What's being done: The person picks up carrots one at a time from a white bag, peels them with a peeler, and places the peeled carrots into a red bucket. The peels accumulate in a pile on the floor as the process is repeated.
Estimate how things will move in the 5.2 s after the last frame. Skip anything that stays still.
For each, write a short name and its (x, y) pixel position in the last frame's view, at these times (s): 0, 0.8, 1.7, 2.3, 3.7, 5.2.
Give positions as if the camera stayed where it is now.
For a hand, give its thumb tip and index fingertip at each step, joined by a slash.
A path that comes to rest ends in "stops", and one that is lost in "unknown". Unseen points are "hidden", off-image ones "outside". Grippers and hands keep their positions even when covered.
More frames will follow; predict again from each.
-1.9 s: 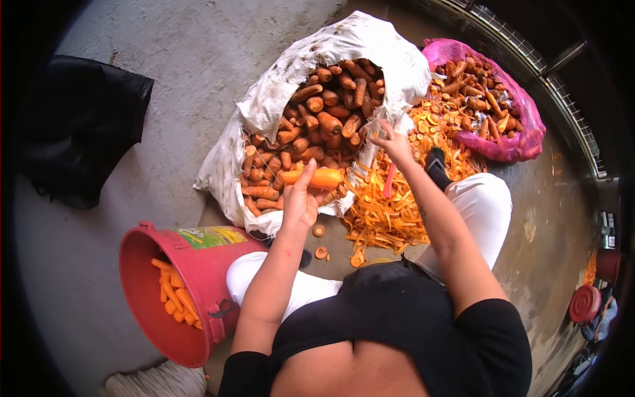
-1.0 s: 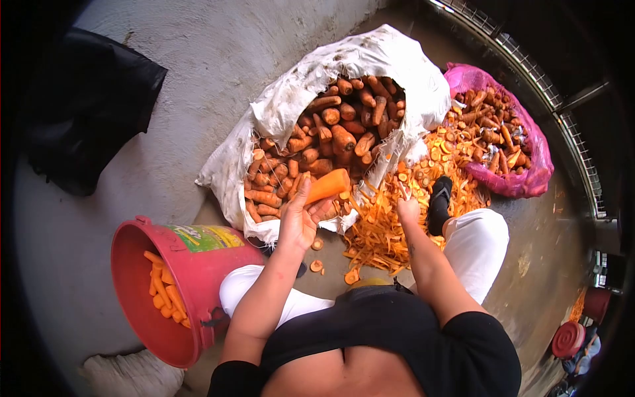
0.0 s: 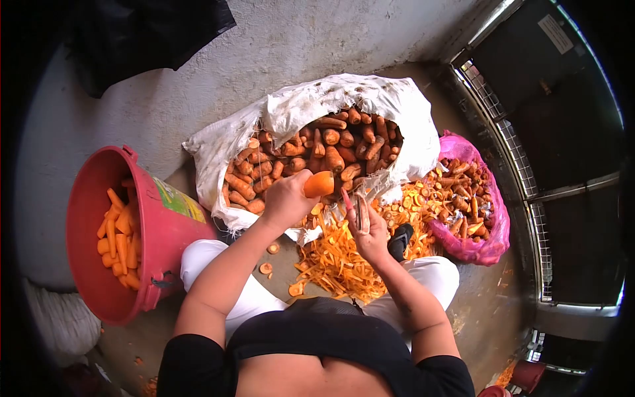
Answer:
peeled carrot: (316, 185) (310, 179) (311, 175) (302, 176) (310, 185) (300, 178)
white loop peeler: (362, 215) (351, 211) (349, 208) (387, 191) (347, 206) (334, 217)
red-handled knife: (347, 201) (335, 196) (334, 190) (378, 177) (331, 188) (319, 191)
left hand: (318, 193)/(311, 181) (316, 184)/(306, 177) (293, 181)/(298, 170) (309, 183)/(303, 166) (324, 198)/(320, 187) (310, 186)/(303, 175)
right hand: (351, 207)/(348, 209) (340, 211)/(336, 211) (340, 212)/(336, 207) (376, 190)/(372, 179) (339, 201)/(340, 198) (328, 211)/(330, 206)

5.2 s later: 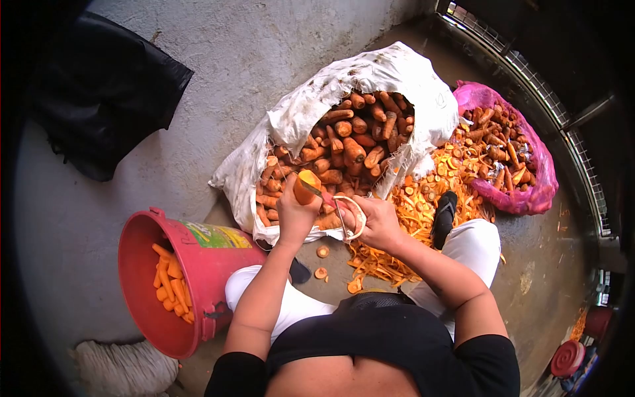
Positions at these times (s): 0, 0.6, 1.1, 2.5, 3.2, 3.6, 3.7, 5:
peeled carrot: (306, 189) (307, 190) (298, 194) (293, 205) (290, 210) (114, 283) (113, 292) hidden
white loop peeler: (348, 217) (348, 213) (378, 184) (377, 192) (391, 188) (395, 171) (395, 173) (378, 200)
red-handled knife: (325, 197) (327, 195) (367, 173) (367, 186) (383, 183) (386, 168) (387, 169) (369, 195)
left hand: (318, 192)/(307, 185) (321, 196)/(316, 190) (315, 206)/(309, 202) (271, 185)/(307, 200) (263, 187)/(293, 183) (109, 275)/(102, 273) (113, 280)/(103, 289) (282, 197)/(282, 200)
right hand: (338, 214)/(342, 206) (339, 211)/(341, 203) (370, 182)/(372, 180) (373, 192)/(388, 203) (392, 194)/(410, 195) (396, 176)/(415, 178) (398, 180)/(414, 181) (375, 205)/(397, 198)

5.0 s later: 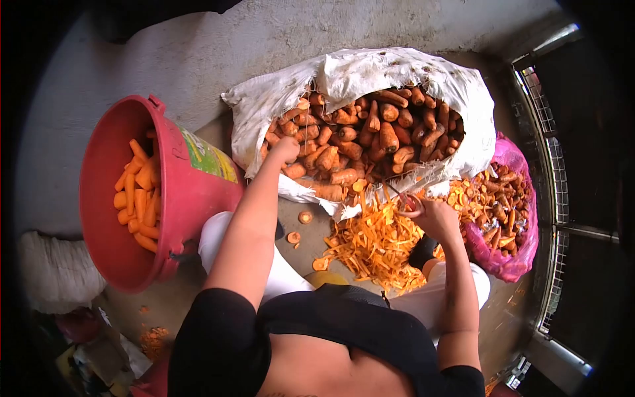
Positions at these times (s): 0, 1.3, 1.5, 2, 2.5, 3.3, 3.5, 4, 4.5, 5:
thick tapered carrot: (373, 117) (373, 117) (373, 113) (393, 126) (380, 175) (360, 181) (356, 192) (357, 215) (357, 203) (355, 202)
white loop peeler: (409, 205) (432, 220) (431, 220) (465, 196) (434, 216) (396, 224) (391, 234) (391, 243) (404, 236) (382, 241)
red-handled knife: (402, 196) (424, 210) (424, 210) (462, 180) (428, 196) (387, 205) (385, 216) (385, 228) (401, 223) (388, 225)
left hand: (299, 147)/(295, 150) (382, 122)/(367, 111) (380, 123)/(368, 112) (396, 140)/(390, 117) (370, 193)/(375, 171) (348, 201)/(350, 176) (352, 211)/(353, 189) (356, 240)/(352, 219) (357, 200)/(368, 210) (352, 209)/(372, 197)
right hand: (405, 210)/(424, 213) (427, 221)/(441, 226) (427, 223)/(441, 225) (460, 192)/(459, 188) (428, 212)/(418, 221) (386, 229)/(384, 227) (387, 230)/(381, 228) (382, 245)/(382, 238) (401, 235)/(394, 241) (379, 231)/(376, 226)

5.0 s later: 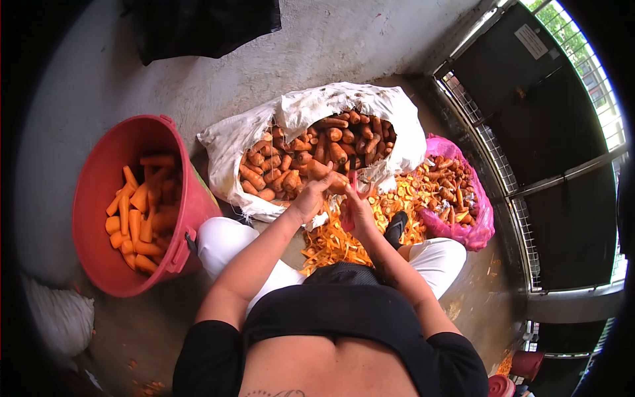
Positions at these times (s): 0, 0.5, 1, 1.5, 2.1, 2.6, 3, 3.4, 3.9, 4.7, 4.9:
thick tapered carrot: (327, 177) (337, 199) (333, 184) (333, 188) (333, 192) (334, 195) (331, 193) (333, 189) (333, 192) (335, 207) (332, 200)
white loop peeler: (353, 197) (367, 182) (354, 209) (351, 210) (353, 209) (353, 203) (386, 206) (351, 214) (348, 213) (366, 200) (393, 207)
red-handled knife: (354, 184) (360, 174) (341, 193) (340, 196) (344, 198) (345, 197) (382, 199) (339, 200) (337, 200) (361, 192) (389, 199)
left hand: (329, 169)/(338, 167) (342, 208)/(345, 201) (337, 198)/(337, 189) (338, 202)/(335, 195) (335, 208)/(335, 197) (334, 212)/(336, 199) (334, 208)/(333, 195) (334, 205)/(336, 197) (337, 207)/(335, 200) (331, 220)/(334, 211) (331, 215)/(333, 201)
right hand: (349, 186)/(346, 191) (353, 188)/(355, 188) (350, 207)/(357, 205) (351, 209)/(359, 208) (352, 207)/(358, 206) (360, 204)/(367, 208) (383, 207)/(384, 209) (347, 212)/(351, 210) (347, 213)/(352, 209) (366, 202)/(375, 212) (391, 205)/(394, 211)

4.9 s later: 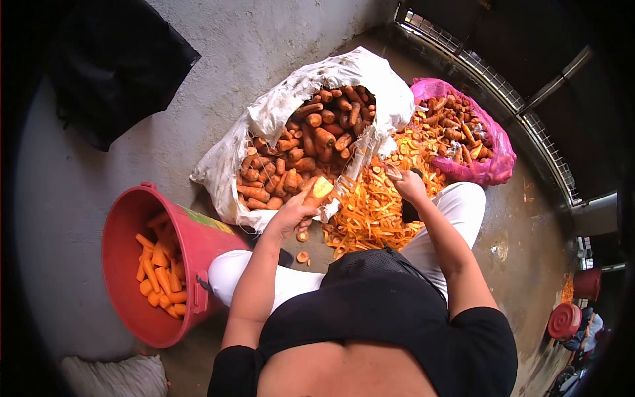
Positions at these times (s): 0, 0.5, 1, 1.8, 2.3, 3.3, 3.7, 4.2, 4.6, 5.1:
thick tapered carrot: (316, 194) (315, 181) (315, 187) (315, 188) (315, 188) (318, 180) (313, 175) (318, 181) (327, 168) (326, 169)
white loop peeler: (392, 173) (348, 201) (342, 198) (341, 202) (393, 172) (373, 177) (362, 182) (386, 174) (349, 152) (335, 153)
red-handled knife: (384, 166) (329, 188) (326, 187) (325, 193) (387, 164) (365, 170) (355, 175) (372, 182) (372, 180) (372, 175)
left hand: (319, 211)/(320, 194) (323, 199)/(320, 184) (322, 201)/(320, 192) (321, 202)/(317, 191) (319, 206)/(319, 189) (327, 188)/(312, 173) (324, 182)/(313, 173) (333, 189)/(315, 170) (344, 172)/(330, 152) (322, 150)/(336, 157)
right hand: (388, 172)/(395, 176) (342, 199)/(348, 195) (339, 199)/(345, 193) (339, 202)/(348, 198) (388, 171)/(388, 175) (370, 177)/(369, 183) (358, 181)/(359, 192) (385, 176)/(389, 174) (344, 157)/(337, 168) (326, 157)/(328, 144)

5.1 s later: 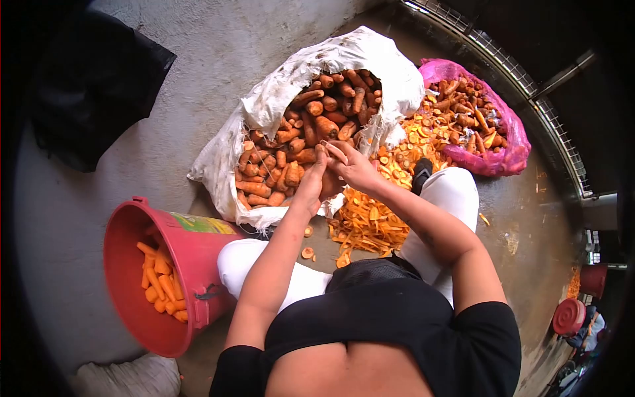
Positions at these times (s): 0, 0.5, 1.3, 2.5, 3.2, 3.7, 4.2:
thick tapered carrot: (325, 174) (312, 160) (336, 184) (340, 193) (336, 190) (336, 199) (337, 189)
white loop peeler: (334, 154) (343, 136) (351, 182) (354, 185) (351, 186) (344, 196) (367, 148)
left hand: (320, 152)/(336, 158) (300, 145)/(320, 148) (332, 165)/(343, 170) (332, 171)/(349, 183) (330, 167)/(342, 170) (330, 179)/(346, 182) (329, 171)/(352, 177)
right hand: (324, 161)/(327, 143) (343, 150)/(342, 126) (343, 156)/(358, 163) (348, 157)/(356, 166) (345, 158)/(355, 166) (341, 162)/(348, 170) (372, 121)/(379, 137)

